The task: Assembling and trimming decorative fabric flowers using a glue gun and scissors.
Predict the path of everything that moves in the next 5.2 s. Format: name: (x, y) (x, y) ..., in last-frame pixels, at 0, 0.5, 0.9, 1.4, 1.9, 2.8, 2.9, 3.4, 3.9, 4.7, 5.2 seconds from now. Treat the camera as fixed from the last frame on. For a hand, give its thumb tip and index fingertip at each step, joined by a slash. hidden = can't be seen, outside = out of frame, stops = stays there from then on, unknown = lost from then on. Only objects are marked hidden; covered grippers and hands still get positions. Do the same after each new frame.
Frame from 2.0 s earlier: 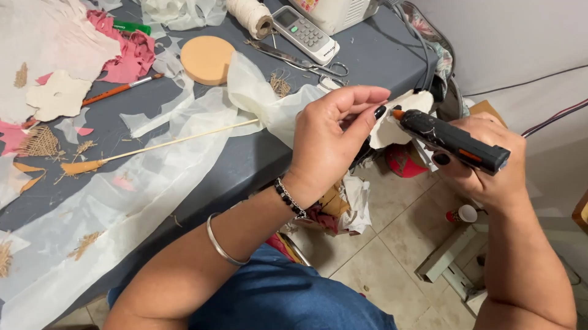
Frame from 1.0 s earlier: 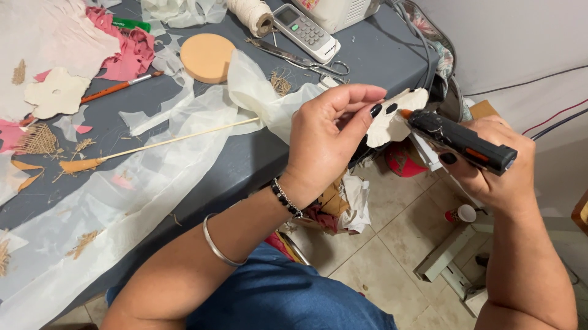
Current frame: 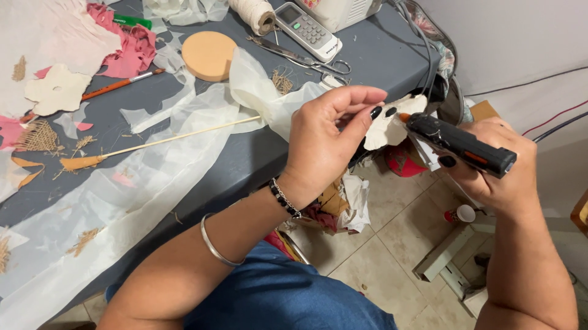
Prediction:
black hot glue gun: (458, 144) (416, 66) (378, 44) hidden hidden (299, 107) (299, 107) (299, 107) hidden hidden hidden
cream fabric flower cutout: (389, 128) (239, 128) (80, 275) (6, 307) (36, 314) outside outside outside outside (210, 295) (188, 306)
wooden skewer with burlap tip: (158, 142) (158, 142) (158, 142) (107, 148) (207, 191) (253, 237) (257, 242) (182, 318) (233, 274) (214, 274) (201, 289)
left hand: (367, 111)/(382, 98) (197, 135)/(187, 110) (24, 296)/(9, 286) outside outside outside/(61, 328) outside outside/(131, 305) (140, 326)/(139, 302) (180, 324)/(174, 307) (173, 308)/(176, 296)
right hand: (448, 157)/(448, 150) (427, 91)/(428, 67) (382, 39)/(372, 30) (123, 138)/(125, 137) (290, 163)/(297, 179) unknown

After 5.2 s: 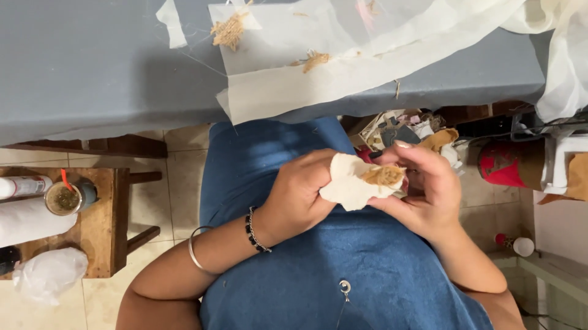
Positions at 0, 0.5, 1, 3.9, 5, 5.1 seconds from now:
cream fabric flower cutout: (354, 182) (375, 181) (371, 156) (283, 125) (293, 125) (291, 128)
wooden skewer with burlap tip: (383, 175) (403, 173) (396, 142) (311, 105) (322, 111) (320, 112)
left hand: (349, 177)/(355, 167) (362, 166)/(380, 159) (350, 150)/(362, 139) (263, 141)/(277, 119) (264, 148)/(273, 119) (262, 144)/(276, 123)
right hand: (369, 202)/(402, 143) (420, 171)/(418, 153) (421, 166)/(412, 135) outside (338, 229)/(357, 206) (340, 230)/(359, 207)

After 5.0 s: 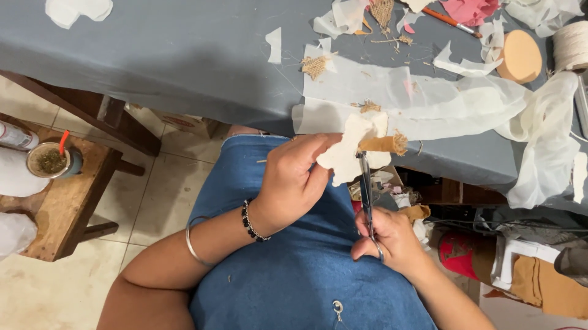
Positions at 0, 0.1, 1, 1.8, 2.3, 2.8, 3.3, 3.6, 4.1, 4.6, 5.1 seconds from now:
cream fabric flower cutout: (351, 148) (350, 150) (364, 149) (369, 186) (375, 193) (372, 196) (365, 194) (366, 194) (365, 202) (365, 190) (353, 201)
wooden skewer with burlap tip: (379, 144) (379, 144) (391, 152) (392, 193) (390, 193) (387, 188) (385, 185) (385, 186) (382, 191) (371, 196) (367, 208)
metal scissors: (367, 197) (367, 197) (522, 149) (510, 85) (510, 85) (510, 85) (510, 85) (510, 85) (510, 85) (510, 85) hidden
left hand: (318, 161)/(338, 139) (320, 156)/(341, 142) (355, 158)/(355, 168) (357, 184)/(366, 176) (360, 181)/(373, 176) (357, 179)/(371, 174) (350, 188)/(366, 178) (345, 185)/(361, 178) (350, 194)/(368, 186) (350, 184)/(359, 186) (343, 202)/(353, 192)
right hand: (350, 251)/(367, 236) (353, 252)/(369, 237) (509, 192)/(528, 158) (397, 179)/(388, 174) (391, 183)/(381, 174) (384, 193)/(375, 178) (372, 204)/(383, 177) (377, 194)/(382, 181) (367, 207)/(375, 191) (368, 202)/(368, 193) (369, 212)/(367, 199)

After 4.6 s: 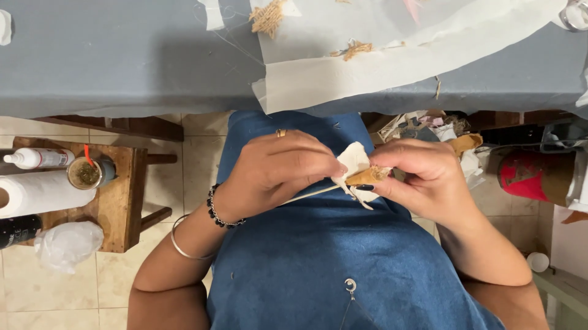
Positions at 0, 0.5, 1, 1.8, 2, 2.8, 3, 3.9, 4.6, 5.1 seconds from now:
cream fabric flower cutout: (356, 171) (345, 185) (344, 194) (340, 170) (335, 166) (335, 158) (335, 159) (319, 143) (336, 163) (337, 165)
wooden skewer with burlap tip: (365, 177) (362, 190) (363, 192) (350, 175) (347, 169) (342, 153) (343, 155) (325, 139) (344, 161) (345, 161)
left hand: (330, 171)/(341, 173) (330, 189)/(340, 177) (329, 187)/(333, 179) (325, 176)/(333, 167) (324, 172)/(331, 161) (326, 161)/(327, 151) (324, 163)/(324, 153) (310, 147)/(313, 138) (323, 166)/(324, 153) (321, 171)/(325, 163)
right hand: (366, 180)/(366, 168) (367, 193)/(364, 177) (370, 192)/(367, 176) (371, 185)/(364, 130) (355, 182)/(364, 138) (346, 179)/(349, 170) (329, 185)/(347, 166) (340, 219)/(342, 211) (350, 179)/(390, 198) (347, 183)/(382, 206)

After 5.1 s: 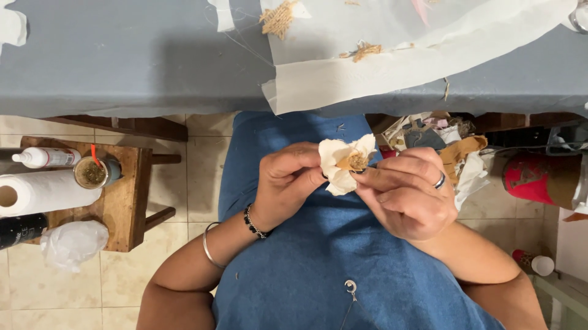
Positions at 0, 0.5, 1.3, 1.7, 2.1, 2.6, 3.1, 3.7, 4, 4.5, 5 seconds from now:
wooden skewer with burlap tip: (352, 161) (345, 162) (354, 163) (357, 168) (354, 169) (345, 167) (350, 178) (354, 175) (353, 160) (355, 158) (356, 168)
left hand: (327, 171)/(331, 163) (325, 166)/(328, 154) (331, 165)/(335, 160) (333, 175)/(338, 165) (328, 178)/(331, 164) (326, 173)/(329, 159) (328, 178)/(329, 166) (332, 176)/(330, 175) (325, 159)/(322, 170) (325, 173)/(329, 165) (305, 163)/(326, 154)
right hand: (353, 183)/(389, 206) (360, 181)/(368, 185) (361, 170)/(359, 174) (350, 179)/(357, 174) (358, 178)/(355, 181) (350, 177)/(364, 147) (342, 187)/(355, 180) (342, 178)/(350, 169) (338, 164)/(350, 155) (342, 177)/(374, 122) (333, 175)/(372, 132)

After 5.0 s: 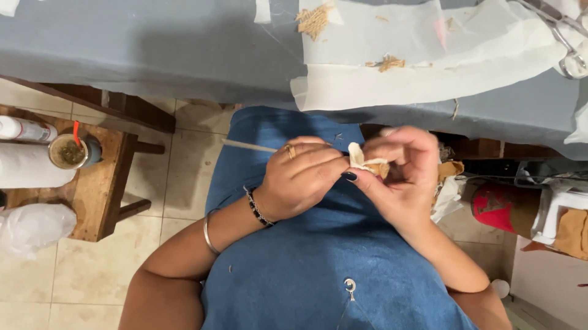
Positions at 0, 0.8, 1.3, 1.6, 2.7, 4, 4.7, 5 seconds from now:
cream fabric flower cutout: (362, 160) (369, 152) (356, 162) (363, 152) (365, 168) (370, 165) (369, 169) (377, 169)
wooden skewer with burlap tip: (373, 169) (256, 162) (368, 165) (372, 151) (367, 174) (376, 172) (378, 175) (385, 174)
left hand: (328, 157)/(348, 150) (349, 158)/(354, 152) (344, 162)/(347, 156) (348, 155)/(350, 150) (342, 174)/(347, 166) (353, 176)/(354, 170) (351, 177)/(355, 168) (351, 172)/(359, 164)
right hand: (345, 174)/(390, 137) (358, 171)/(372, 181) (367, 179)/(378, 173) (363, 171)/(369, 178) (401, 187)/(385, 171) (382, 177)/(384, 174) (375, 182)/(389, 158) (386, 178)/(399, 159)

